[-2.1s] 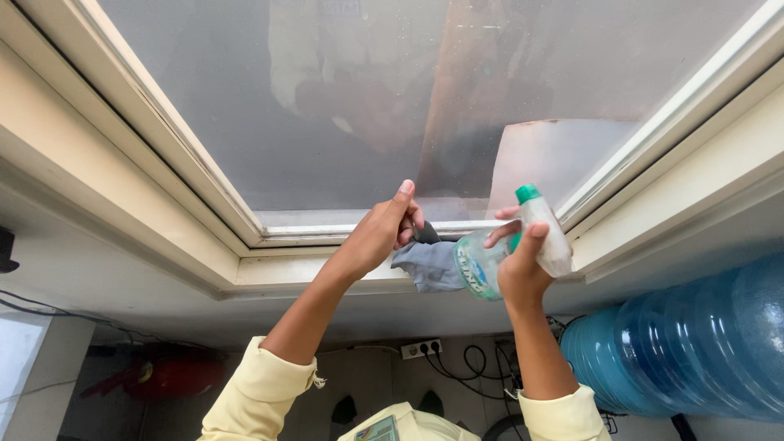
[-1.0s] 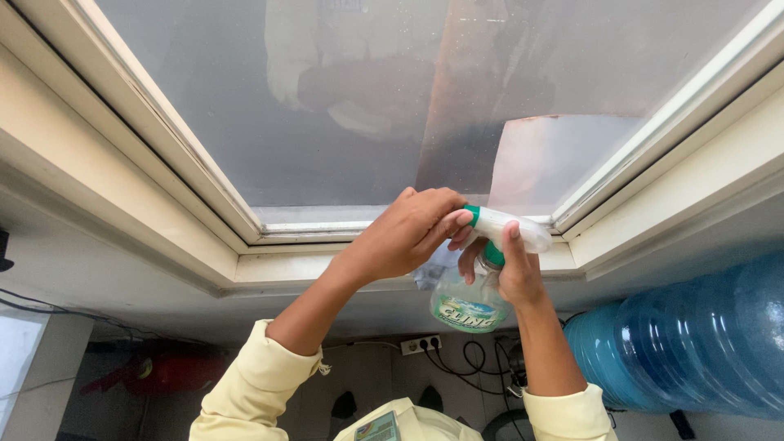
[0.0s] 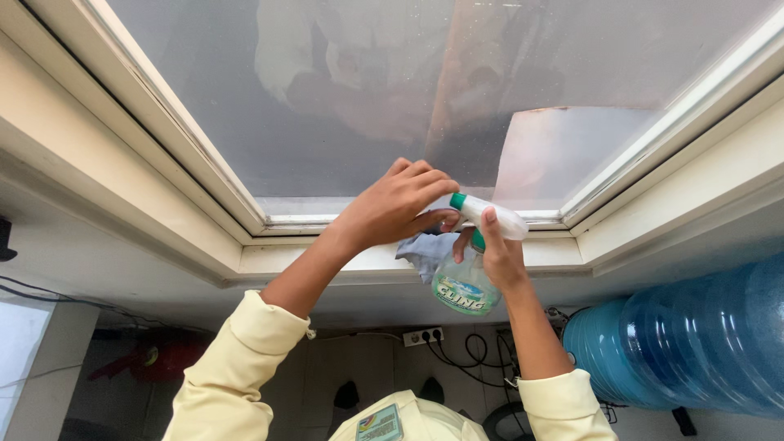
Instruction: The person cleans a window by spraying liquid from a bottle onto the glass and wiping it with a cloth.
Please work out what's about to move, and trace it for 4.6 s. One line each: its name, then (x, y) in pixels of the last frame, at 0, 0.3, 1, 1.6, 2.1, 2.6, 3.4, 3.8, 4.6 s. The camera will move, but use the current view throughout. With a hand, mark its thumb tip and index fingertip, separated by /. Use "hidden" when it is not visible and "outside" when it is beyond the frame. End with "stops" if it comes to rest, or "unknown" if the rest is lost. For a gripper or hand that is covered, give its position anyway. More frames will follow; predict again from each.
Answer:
clear spray bottle with green nozzle: (474, 257) (476, 252) (485, 258) (486, 262) (481, 273) (522, 239) (581, 246) (569, 247) (687, 200)
gray cleaning cloth: (425, 251) (425, 251) (425, 251) (425, 251) (425, 251) (425, 251) (359, 133) (433, 93) outside
left hand: (450, 215)/(456, 194) (460, 196)/(463, 201) (461, 208)/(462, 204) (465, 213)/(471, 205) (457, 214)/(477, 191) (439, 205)/(434, 181) (343, 181)/(333, 165) (439, 128)/(454, 97) outside
right hand: (489, 208)/(451, 212) (493, 208)/(454, 211) (504, 207)/(460, 220) (512, 214)/(461, 221) (512, 211)/(461, 223) (567, 205)/(535, 190) (660, 232)/(615, 192) (644, 231)/(582, 204) outside/(751, 111)

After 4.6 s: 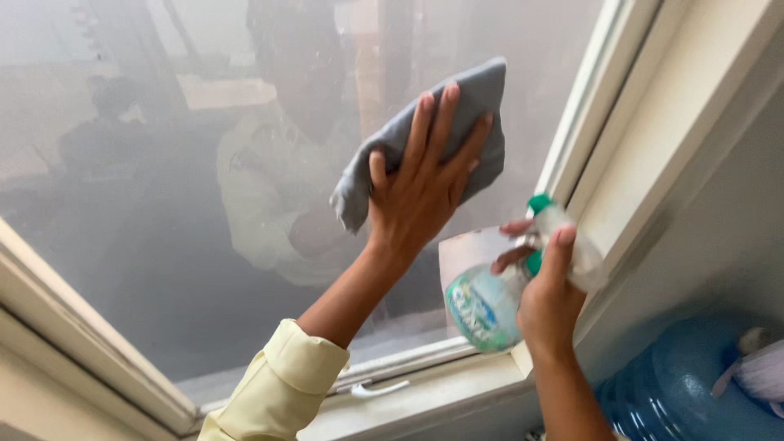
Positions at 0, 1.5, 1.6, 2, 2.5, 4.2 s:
clear spray bottle with green nozzle: (514, 282) (603, 89) (591, 97) (582, 158) (601, 171) (599, 190)
gray cleaning cloth: (423, 147) (423, 198) (417, 201) outside outside outside
left hand: (469, 148)/(486, 107) (457, 195)/(462, 147) (452, 193)/(454, 146) outside outside outside
right hand: (573, 228)/(529, 213) outside outside (579, 51)/(585, 51) (616, 82)/(609, 68) (625, 109)/(609, 97)

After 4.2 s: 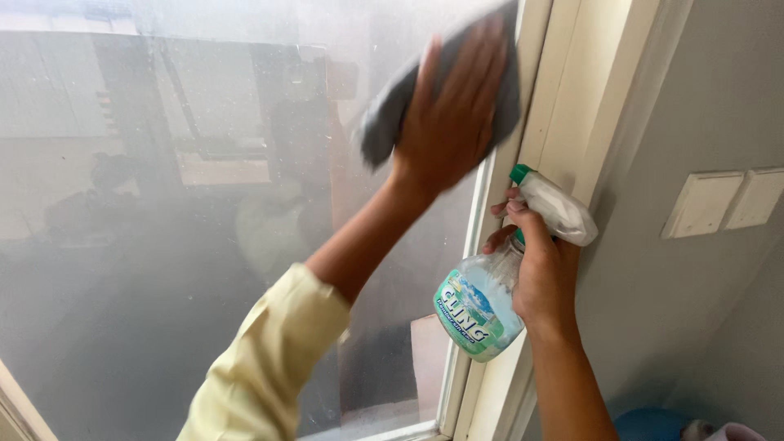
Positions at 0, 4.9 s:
clear spray bottle with green nozzle: (502, 269) (431, 308)
right hand: (515, 205)/(506, 194) (437, 254)/(433, 244)

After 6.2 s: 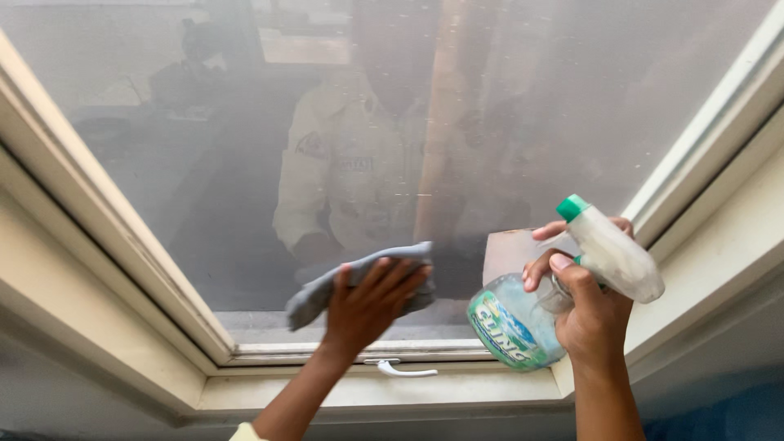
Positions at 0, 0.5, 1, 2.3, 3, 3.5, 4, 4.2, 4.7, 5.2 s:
clear spray bottle with green nozzle: (551, 294) (501, 324) (457, 328) (442, 346) (452, 348) (437, 344) (401, 357) (349, 365) (219, 378) (194, 384)
gray cleaning cloth: (365, 284) (419, 242) (282, 91) (196, 137) (372, 178) (246, 218) (235, 282) (269, 210) (123, 210) (141, 278)
left hand: (419, 292)/(430, 265) (458, 249)/(476, 221) (336, 89)/(269, 21) (248, 151)/(191, 108) (417, 201)/(412, 163) (288, 223)/(241, 197) (274, 277)/(232, 255) (314, 222)/(277, 191) (165, 217)/(107, 190) (177, 275)/(138, 244)
right hand: (560, 259)/(576, 225) (512, 269)/(528, 255) (467, 281)/(481, 260) (447, 299)/(458, 274) (467, 306)/(479, 283) (434, 310)/(445, 289) (397, 317)/(406, 297) (350, 329)/(361, 305) (224, 340)/(236, 313) (196, 355)/(215, 322)

